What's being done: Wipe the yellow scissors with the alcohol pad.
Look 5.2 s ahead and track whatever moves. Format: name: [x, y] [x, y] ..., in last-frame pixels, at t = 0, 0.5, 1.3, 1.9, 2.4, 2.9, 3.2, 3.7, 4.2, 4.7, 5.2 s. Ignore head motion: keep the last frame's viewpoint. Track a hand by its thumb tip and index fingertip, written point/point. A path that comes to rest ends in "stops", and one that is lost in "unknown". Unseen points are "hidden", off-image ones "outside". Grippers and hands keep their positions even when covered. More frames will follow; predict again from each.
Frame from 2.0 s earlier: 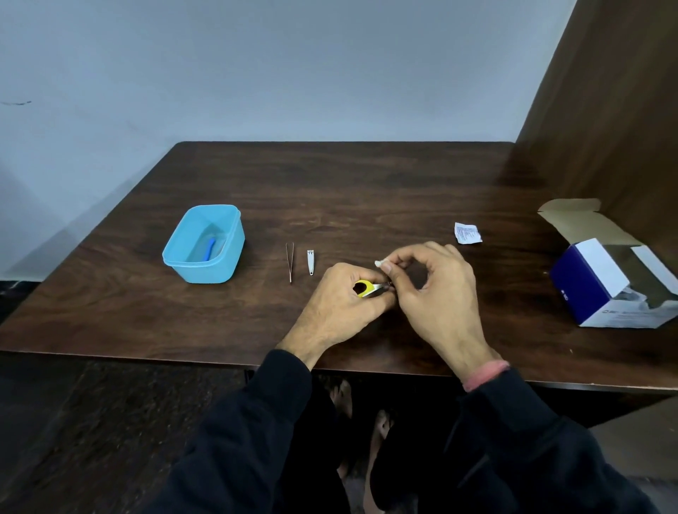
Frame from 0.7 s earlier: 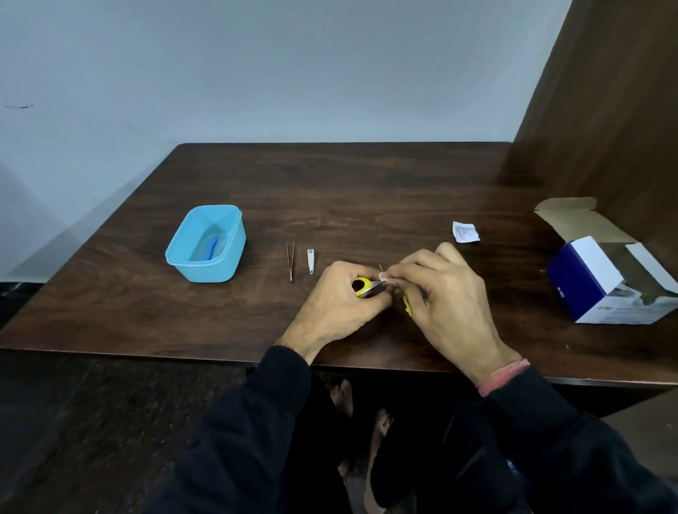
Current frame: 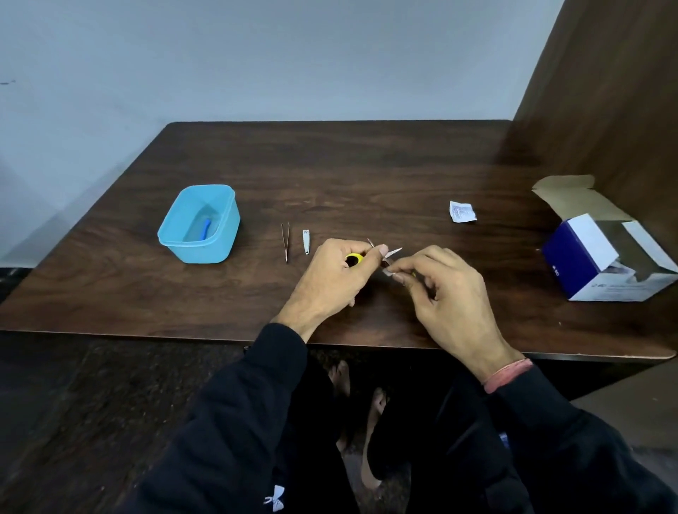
small white alcohol pad: [388, 272] [393, 280] [384, 267] [395, 282] [397, 261] [390, 281] [399, 292] [397, 294] [407, 299] [400, 278] [395, 275]
left hand: [382, 244]/[374, 278] [383, 246]/[385, 274] [383, 247]/[382, 280] [382, 247]/[387, 275] [392, 255]/[380, 280] stops
right hand: [402, 273]/[396, 268] [408, 283]/[404, 278] [400, 268]/[393, 266] [411, 283]/[404, 279] [403, 276]/[399, 269] [406, 280]/[397, 278] [413, 289]/[405, 287] [410, 290]/[404, 291] [420, 294]/[414, 295] [407, 275]/[404, 277] [409, 273]/[402, 275]

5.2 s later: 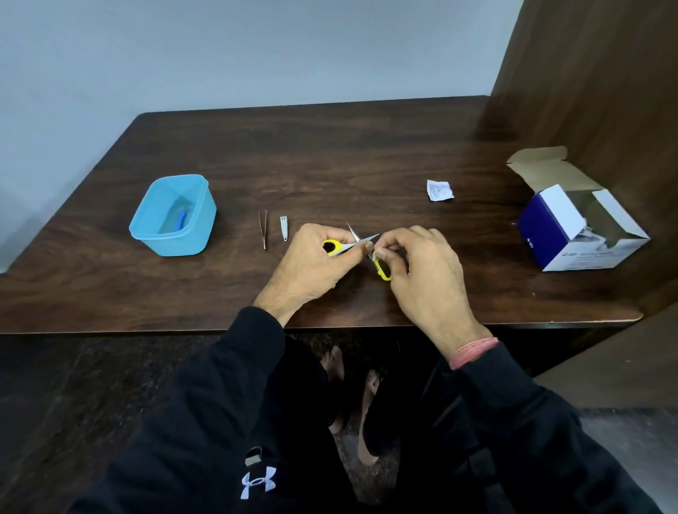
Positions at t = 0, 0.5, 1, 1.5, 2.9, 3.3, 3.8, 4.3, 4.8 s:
yellow-handled scissors: [357, 245] [358, 244] [357, 243] [354, 239] [358, 239] [362, 235] [364, 240] [361, 243] [366, 233]
small white alcohol pad: [373, 255] [374, 255] [386, 271] [358, 233] [370, 231] [373, 224] [370, 227] [360, 234] [366, 227]
left hand: [370, 241]/[364, 261] [370, 240]/[365, 259] [369, 239]/[365, 255] [361, 235]/[371, 247] [344, 234]/[374, 242] [348, 235]/[368, 231] [348, 254]/[368, 231] [354, 257]/[363, 220] [347, 237]/[357, 216]
right hand: [387, 253]/[380, 255] [388, 253]/[381, 256] [398, 272]/[391, 273] [372, 237]/[368, 235] [380, 232]/[375, 222] [382, 234]/[377, 220] [384, 233]/[379, 225] [379, 243]/[368, 236] [377, 239]/[374, 232]

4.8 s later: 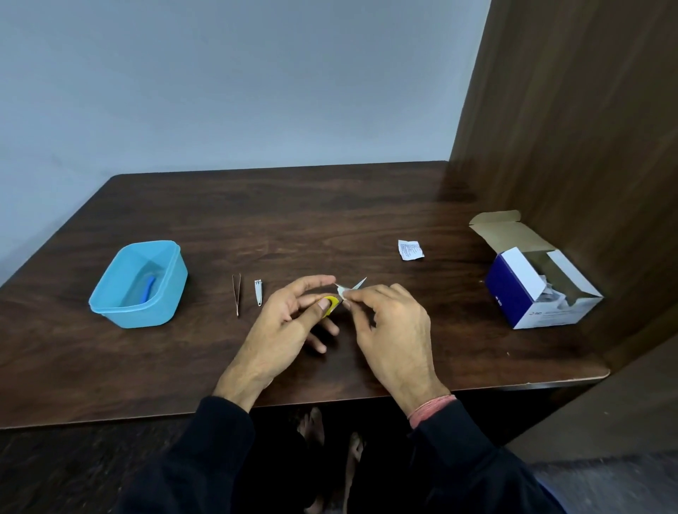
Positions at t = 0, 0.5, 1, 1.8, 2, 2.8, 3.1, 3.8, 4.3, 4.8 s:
yellow-handled scissors: [341, 297] [341, 294] [343, 292] [337, 293] [340, 294] [340, 290] [335, 296] [337, 300] [353, 289] [338, 293]
small white alcohol pad: [341, 290] [340, 292] [335, 296] [331, 297] [336, 296] [322, 309] [335, 297] [333, 295] [322, 312] [341, 290]
left hand: [322, 302]/[332, 280] [321, 300]/[330, 272] [326, 300]/[329, 270] [315, 299]/[326, 272] [319, 297]/[323, 267] [316, 293]/[322, 274] [315, 294]/[326, 279] [331, 315]/[342, 292] [327, 318]/[346, 296] [329, 306]/[340, 288]
right hand: [352, 302]/[349, 295] [350, 302]/[345, 295] [348, 305]/[340, 302] [347, 304]/[337, 298] [350, 301]/[342, 292] [340, 307]/[331, 303] [346, 297]/[344, 294] [347, 297]/[345, 292] [339, 308]/[334, 304] [355, 298]/[353, 292]

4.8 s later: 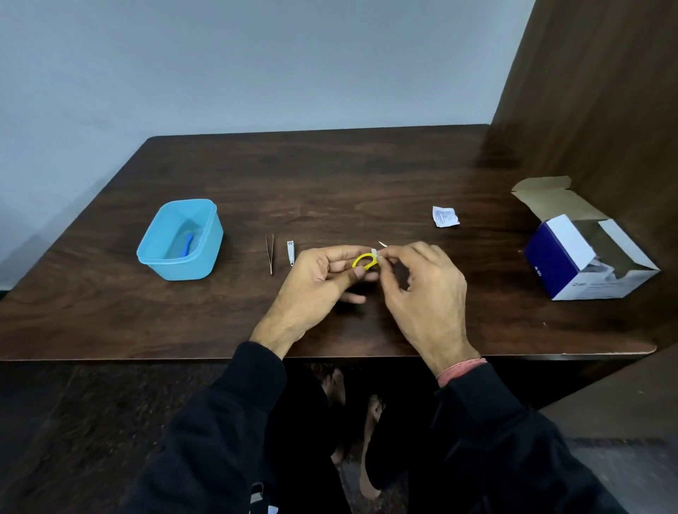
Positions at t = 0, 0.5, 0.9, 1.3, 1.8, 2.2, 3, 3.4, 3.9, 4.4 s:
yellow-handled scissors: [371, 256] [371, 253] [385, 253] [387, 249] [395, 235] [389, 238] [373, 246] [373, 249] stops
small white alcohol pad: [374, 253] [365, 260] [358, 263] [364, 262] [375, 256] [381, 249] [374, 258] [369, 262] [373, 260] [392, 244]
left hand: [361, 269]/[373, 252] [354, 258]/[366, 246] [350, 254]/[366, 244] [351, 254]/[371, 246] [358, 256]/[377, 270] [362, 261]/[381, 270] [353, 272]/[375, 247] [360, 272]/[382, 251] [366, 273]/[382, 255] [365, 275]/[382, 260]
right hand: [387, 262]/[386, 256] [379, 264]/[377, 259] [368, 272]/[366, 269] [381, 265]/[379, 261] [387, 256]/[385, 253] [392, 254]/[391, 248] [386, 265]/[382, 259] [385, 265]/[381, 258] [383, 264]/[381, 259] [404, 250]/[403, 249]

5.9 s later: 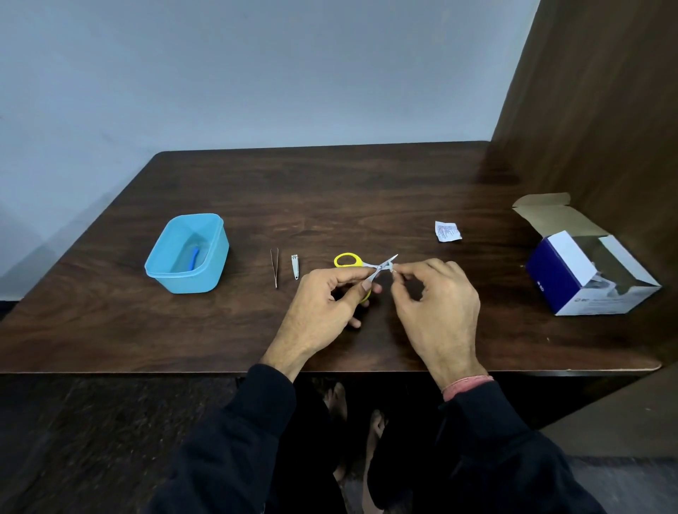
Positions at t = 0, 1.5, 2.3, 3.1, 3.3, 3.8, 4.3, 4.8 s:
yellow-handled scissors: [370, 268] [376, 269] [380, 280] [375, 277] [372, 282] [369, 282] [371, 281] [372, 276]
small white alcohol pad: [389, 266] [388, 266] [387, 274] [378, 274] [387, 261] [374, 272] [389, 263] [379, 267]
left hand: [364, 282]/[380, 271] [369, 287]/[378, 269] [383, 310]/[381, 275] [374, 293]/[370, 273] [373, 290]/[371, 271] [369, 287]/[365, 263] [369, 288]/[366, 262] [371, 294]/[371, 265]
right hand: [401, 276]/[401, 271] [396, 274]/[394, 269] [391, 276]/[387, 271] [385, 281]/[383, 275] [395, 271]/[393, 265] [389, 278]/[384, 269] [401, 271]/[397, 266] [392, 276]/[387, 270]

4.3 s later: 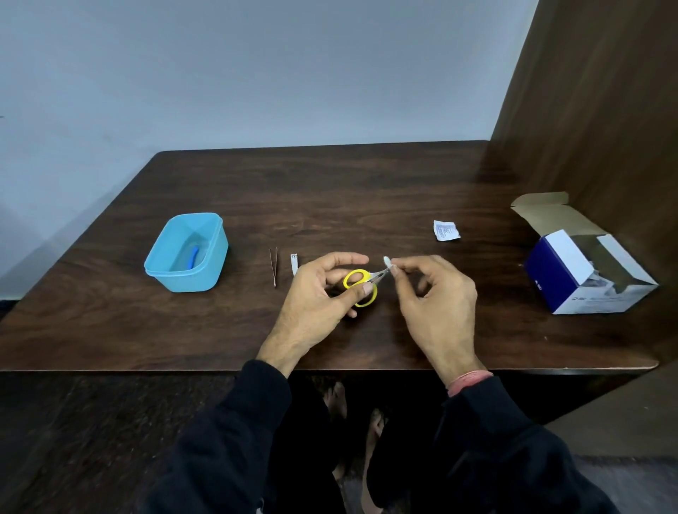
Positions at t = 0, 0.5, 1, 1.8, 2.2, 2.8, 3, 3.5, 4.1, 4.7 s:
yellow-handled scissors: [370, 280] [370, 274] [362, 260] [360, 285] [371, 282] [378, 263] [383, 260] [353, 256] [163, 236] hidden
small white alcohol pad: [388, 262] [378, 266] [359, 290] [363, 284] [373, 274] [376, 274] [379, 275] [367, 275] [294, 285] [298, 290]
left hand: [367, 286]/[364, 261] [369, 292]/[369, 264] [353, 276]/[355, 254] [356, 289]/[359, 246] [363, 282]/[362, 253] [363, 275]/[368, 262] [369, 276]/[373, 262] [357, 285]/[343, 271] [175, 248]/[151, 254] [195, 261]/[168, 258]
right hand: [399, 270]/[396, 264] [390, 275]/[385, 269] [368, 291]/[364, 287] [373, 280]/[367, 277] [388, 271]/[383, 268] [380, 280]/[377, 277] [383, 281]/[379, 277] [377, 278]/[374, 275] [302, 286]/[302, 286] [307, 291]/[306, 291]

